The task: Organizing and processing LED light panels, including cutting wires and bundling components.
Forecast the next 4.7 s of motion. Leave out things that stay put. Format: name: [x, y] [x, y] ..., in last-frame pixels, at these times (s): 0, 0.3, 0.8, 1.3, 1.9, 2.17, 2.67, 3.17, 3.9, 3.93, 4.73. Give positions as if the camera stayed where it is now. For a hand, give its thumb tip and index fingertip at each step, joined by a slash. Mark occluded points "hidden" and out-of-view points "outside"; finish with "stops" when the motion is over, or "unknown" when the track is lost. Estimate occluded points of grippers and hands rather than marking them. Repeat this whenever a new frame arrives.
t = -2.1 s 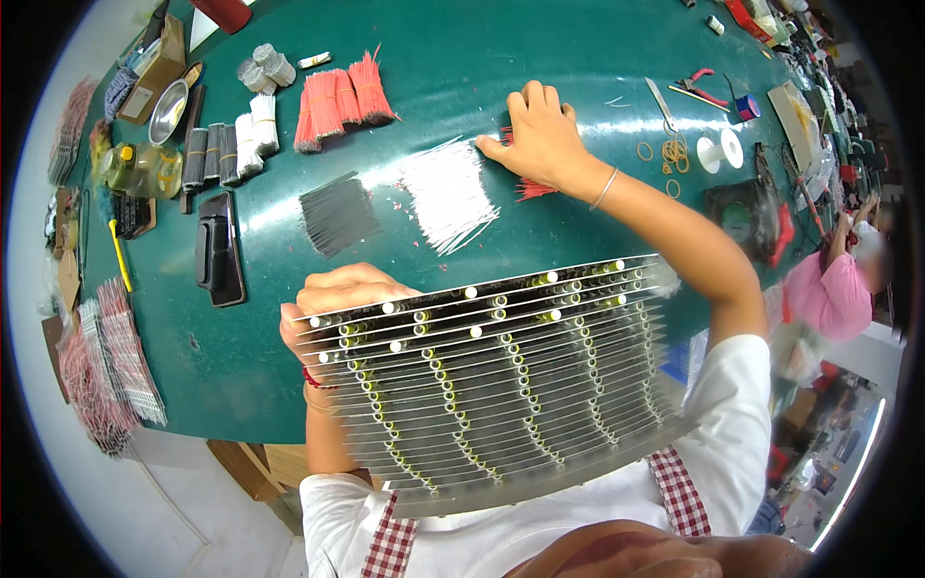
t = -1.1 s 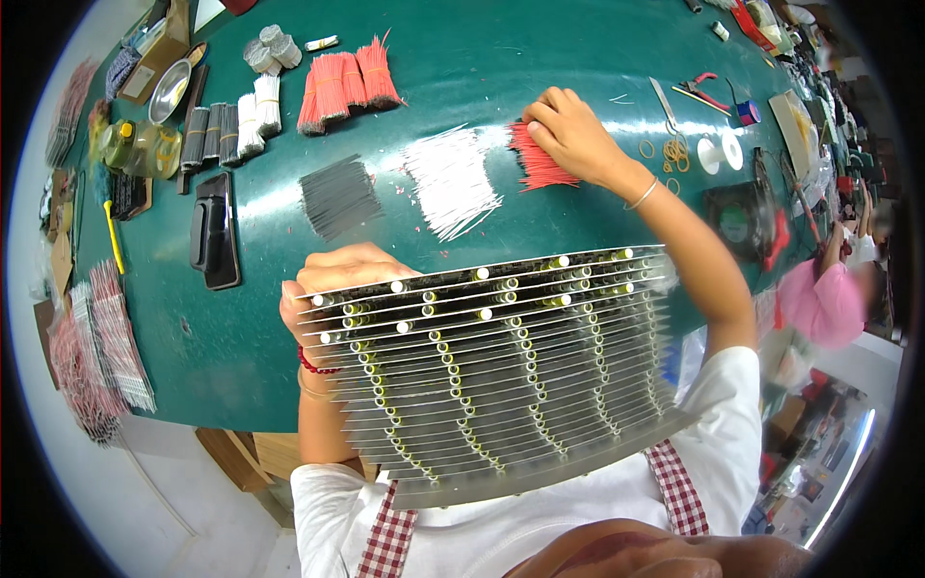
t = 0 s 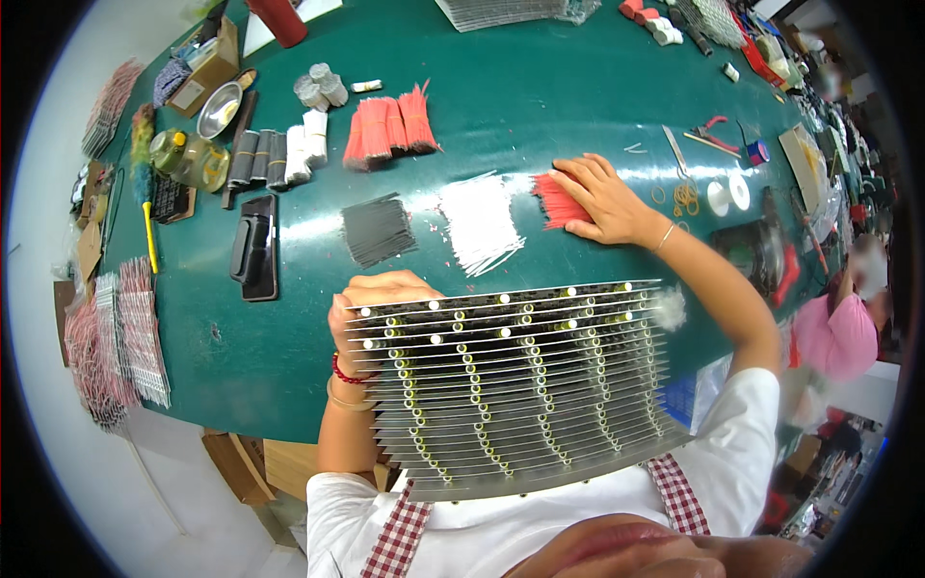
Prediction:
white LED panel: [509, 295] [506, 292] [505, 285] [444, 291] [442, 285] [462, 250] [447, 256] [446, 296] [448, 221] [447, 222] [482, 174]
white LED panel: [509, 331] [508, 329] [506, 321] [464, 323] [466, 315] [482, 281] [473, 284] [470, 326] [476, 282] [475, 283] [489, 251]
stack of LED panels: [512, 321] [509, 318] [509, 311] [462, 312] [459, 312] [476, 277] [466, 280] [468, 320] [436, 264] [435, 265] hidden
stack of LED panels: [517, 383] [514, 379] [515, 372] [513, 378] [495, 383] [514, 352] [508, 354] [508, 388] [480, 398] [479, 400] [494, 410]
stack of LED panels: [526, 445] [523, 440] [522, 433] [525, 441] [514, 441] [535, 413] [527, 407] [522, 449] [500, 461] [499, 463] [506, 470]
left hand: [329, 295]/[439, 303] [327, 290]/[435, 301] [330, 283]/[432, 295] [327, 279]/[426, 293] [468, 432]/[385, 387] [466, 390]/[405, 371] [410, 428]/[397, 375] [432, 445]/[394, 329] [416, 440]/[420, 376] [415, 438]/[419, 374] [427, 454]/[444, 399]
right hand: [570, 224]/[553, 172] [567, 224]/[556, 176] [568, 216]/[561, 155] [451, 380]/[442, 269] [458, 364]/[470, 288] [457, 356]/[472, 278] [469, 378]/[466, 275] [465, 306]/[490, 288] [464, 249]/[482, 233] [465, 250]/[479, 229] [492, 242]/[469, 192]

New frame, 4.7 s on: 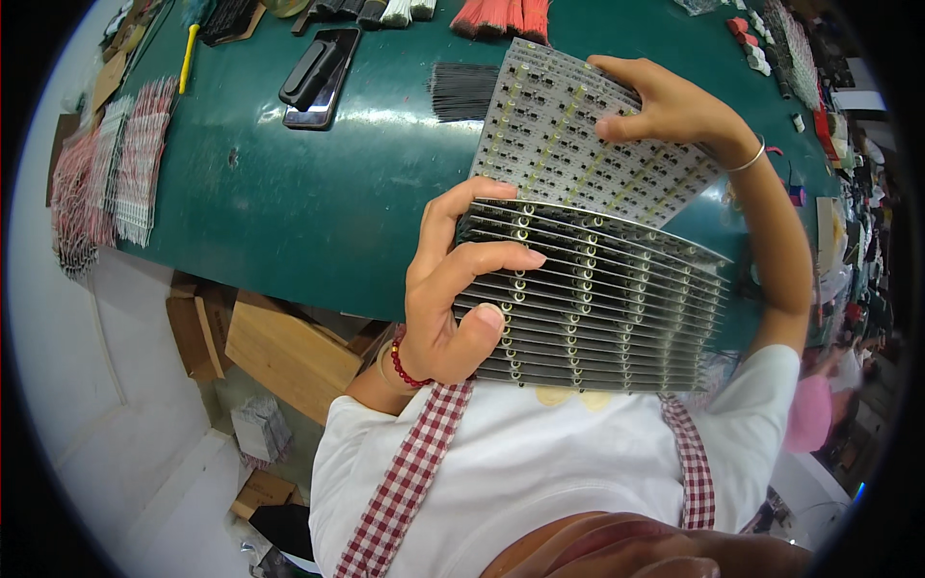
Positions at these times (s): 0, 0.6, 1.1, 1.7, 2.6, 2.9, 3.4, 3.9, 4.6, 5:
white LED panel: [607, 75] [601, 69] [597, 109] [580, 111] [583, 110] [588, 115] [590, 126] [587, 132] [582, 130] [582, 156]
white LED panel: [585, 144] [588, 141] [593, 170] [577, 185] [589, 206] [596, 206] [599, 208] [595, 210] [584, 213] [582, 214]
stack of LED panels: hidden hidden [589, 127] [573, 146] [587, 161] [592, 165] [587, 165] [592, 176] [581, 174] [577, 187]
stack of LED panels: [593, 275] [592, 273] [585, 278] [574, 286] [586, 286] [592, 285] [595, 283] [590, 287] [580, 290] [580, 292]
stack of LED panels: [585, 350] [584, 350] [577, 359] [567, 364] [577, 364] [583, 361] [585, 360] [578, 364] stops
left hand: [502, 311]/[529, 255] [502, 311]/[529, 256] [492, 297]/[508, 193] [495, 307]/[527, 232] [496, 310]/[525, 234] [499, 306]/[528, 234] [500, 308]/[529, 236] [499, 313]/[529, 241] [497, 319]/[525, 245] [494, 316]/[519, 239]
right hand: [598, 134]/[581, 87] [606, 127]/[584, 90] [619, 173]/[603, 118] [599, 117]/[601, 128] [599, 128]/[594, 117] [603, 137]/[590, 109] [593, 194]/[576, 111] [602, 136]/[603, 135] [594, 121]/[626, 148] [596, 146]/[620, 168]

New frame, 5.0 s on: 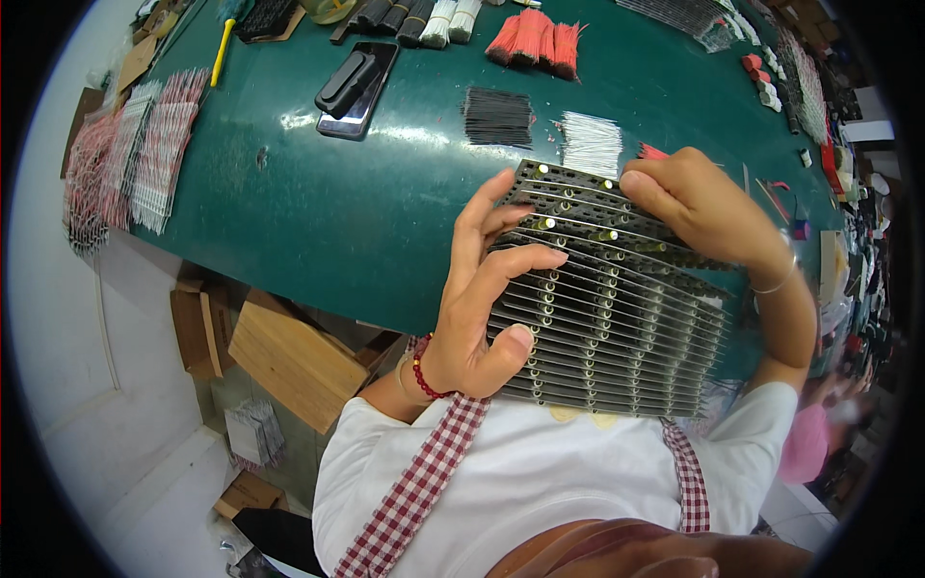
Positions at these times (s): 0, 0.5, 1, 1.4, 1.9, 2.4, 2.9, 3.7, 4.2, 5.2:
white LED panel: [610, 185] [605, 156] [609, 167] [616, 181] [618, 180] [624, 188] [659, 149] [670, 76] [678, 101] [678, 101]
white LED panel: [613, 236] [613, 238] [615, 237] [618, 239] [621, 243] [622, 247] [616, 246] [661, 255] [652, 249] [622, 244]
stack of LED panels: [607, 212] [606, 200] [611, 204] [618, 213] [624, 221] [626, 228] [622, 228] [656, 235] [648, 226] [622, 220]
stack of LED panels: [607, 305] [605, 310] [606, 312] [612, 311] [614, 315] [614, 319] [608, 317] [637, 325] [631, 321] [610, 323]
stack of LED panels: [598, 376] [595, 381] [596, 378] [601, 377] [603, 379] [601, 382] [598, 379] [624, 384] [623, 379] [600, 390]
left hand: [529, 323]/[554, 255] [531, 329]/[556, 260] [530, 326]/[554, 257] [529, 325]/[555, 262] [528, 328]/[555, 265] [530, 332]/[555, 266] [527, 337]/[549, 270] [536, 344]/[544, 271] [535, 335]/[550, 272] [533, 339]/[555, 274]
right hand: [625, 176]/[642, 198] [625, 147]/[646, 172] [624, 155]/[645, 176] [624, 174]/[640, 190] [624, 162]/[637, 175] [637, 197]/[631, 166] [720, 139]/[714, 106] [678, 32]/[673, 28] [675, 56]/[665, 41] [676, 267]/[678, 252]

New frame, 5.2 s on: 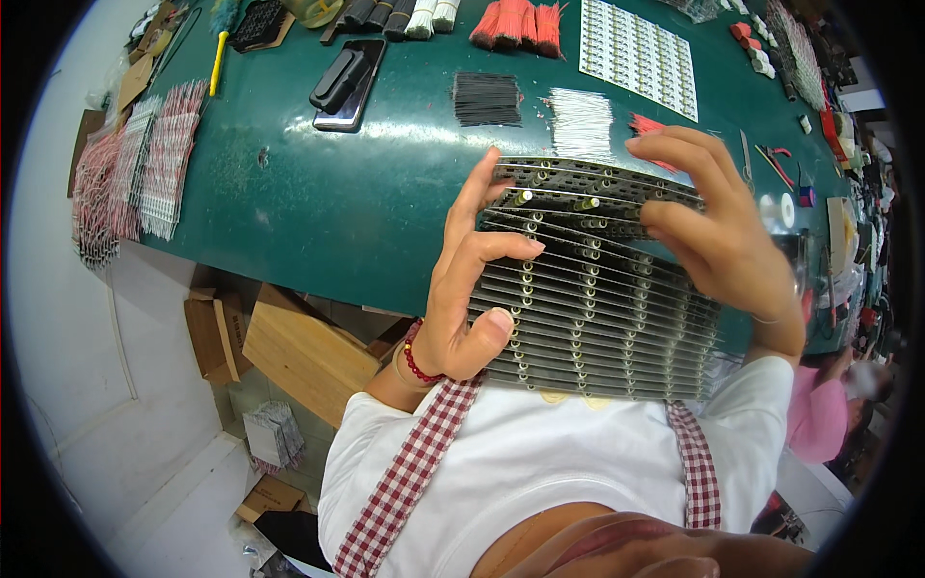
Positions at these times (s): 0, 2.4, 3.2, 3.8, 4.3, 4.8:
white LED panel: [600, 207] [747, 50] [639, 53] [628, 53] [635, 58] [635, 58]
stack of LED panels: [596, 181] [610, 198] [640, 213] [639, 203] [649, 253] [639, 256]
stack of LED panels: [593, 289] [595, 298] [629, 289] [622, 287] [614, 306] [620, 333]
stack of LED panels: [587, 361] [586, 365] [624, 348] [618, 349] [604, 365] [603, 374]
left hand: [510, 308]/[533, 242] [507, 310]/[528, 247] [504, 305]/[528, 247] [504, 309]/[520, 250] [491, 339]/[506, 229] [501, 338]/[525, 259]
right hand: [665, 230]/[663, 211] outside [637, 1]/outside [621, 8]/[618, 1] [576, 283]/[561, 202] [581, 240]/[553, 160]

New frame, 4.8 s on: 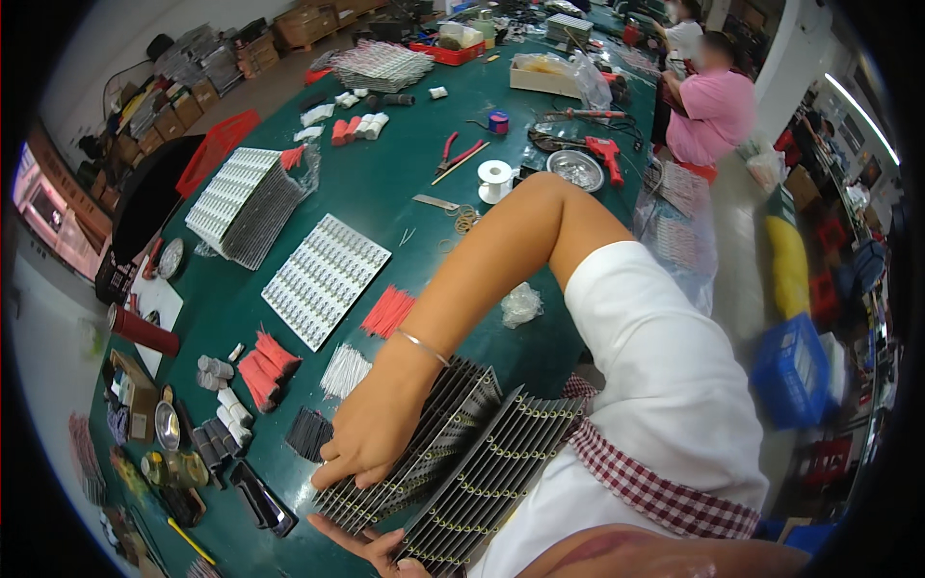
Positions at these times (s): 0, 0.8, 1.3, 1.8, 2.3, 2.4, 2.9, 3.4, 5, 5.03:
stack of LED panels: [426, 441] [382, 469] [367, 463] [390, 470] [291, 321] [292, 265] [320, 246] [317, 259] [292, 339] [292, 339]
stack of LED panels: [484, 470] [421, 496] [428, 499] [437, 503] [431, 505] [434, 506] [432, 512] [424, 521] [393, 471] [394, 471]
stack of LED panels: [509, 494] [482, 488] [485, 489] [491, 495] [487, 494] [490, 494] [490, 497] [488, 503] [479, 500] [479, 499]
left hand: [412, 564]/[392, 515] [406, 540]/[418, 508] [413, 536]/[422, 507] [418, 542]/[420, 513] [418, 543]/[420, 515] [419, 543]/[422, 514] [417, 541]/[419, 513] [418, 542]/[421, 515] [419, 548]/[435, 519] [419, 548]/[436, 519]
right hand: [382, 493]/[333, 478] [404, 481]/[356, 466] [396, 469]/[342, 439] [414, 460]/[364, 456] [277, 253]/[266, 220] [299, 195]/[299, 183] [340, 209]/[372, 215] [340, 224]/[376, 241] [439, 447]/[397, 428] [438, 445]/[399, 425]

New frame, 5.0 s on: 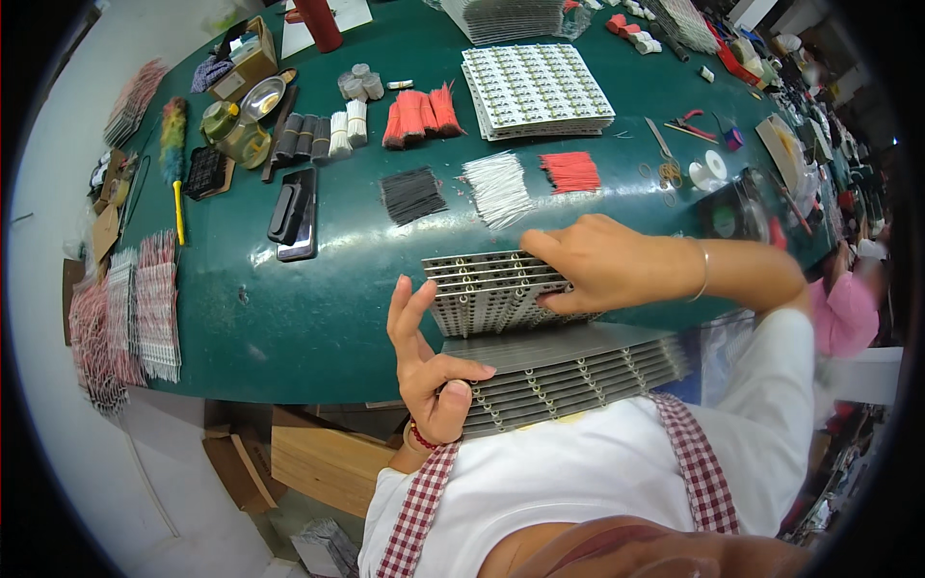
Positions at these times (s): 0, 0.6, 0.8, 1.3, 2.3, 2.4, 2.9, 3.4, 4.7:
stack of LED panels: [517, 288] [556, 38] [567, 59] [542, 71] [556, 110] stops
stack of LED panels: [564, 381] [566, 378] [567, 373] [562, 371] [528, 359] [525, 332] [563, 75] [556, 52] [498, 71]
left hand: [463, 384]/[489, 368] [469, 381]/[486, 380] [471, 377]/[487, 374] [469, 379]/[486, 376] [494, 381]/[455, 324] [483, 363]/[450, 313] [452, 192]/[428, 164] [516, 69]/[490, 51] [439, 41]/[466, 50]
right hand: [553, 303]/[540, 255] [592, 47]/[576, 42] [584, 60]/[576, 67] [564, 77]/[558, 82] [558, 378]/[552, 329] [554, 355]/[553, 303] [635, 62]/[613, 61] [585, 69]/[582, 74] [571, 34]/[549, 39]

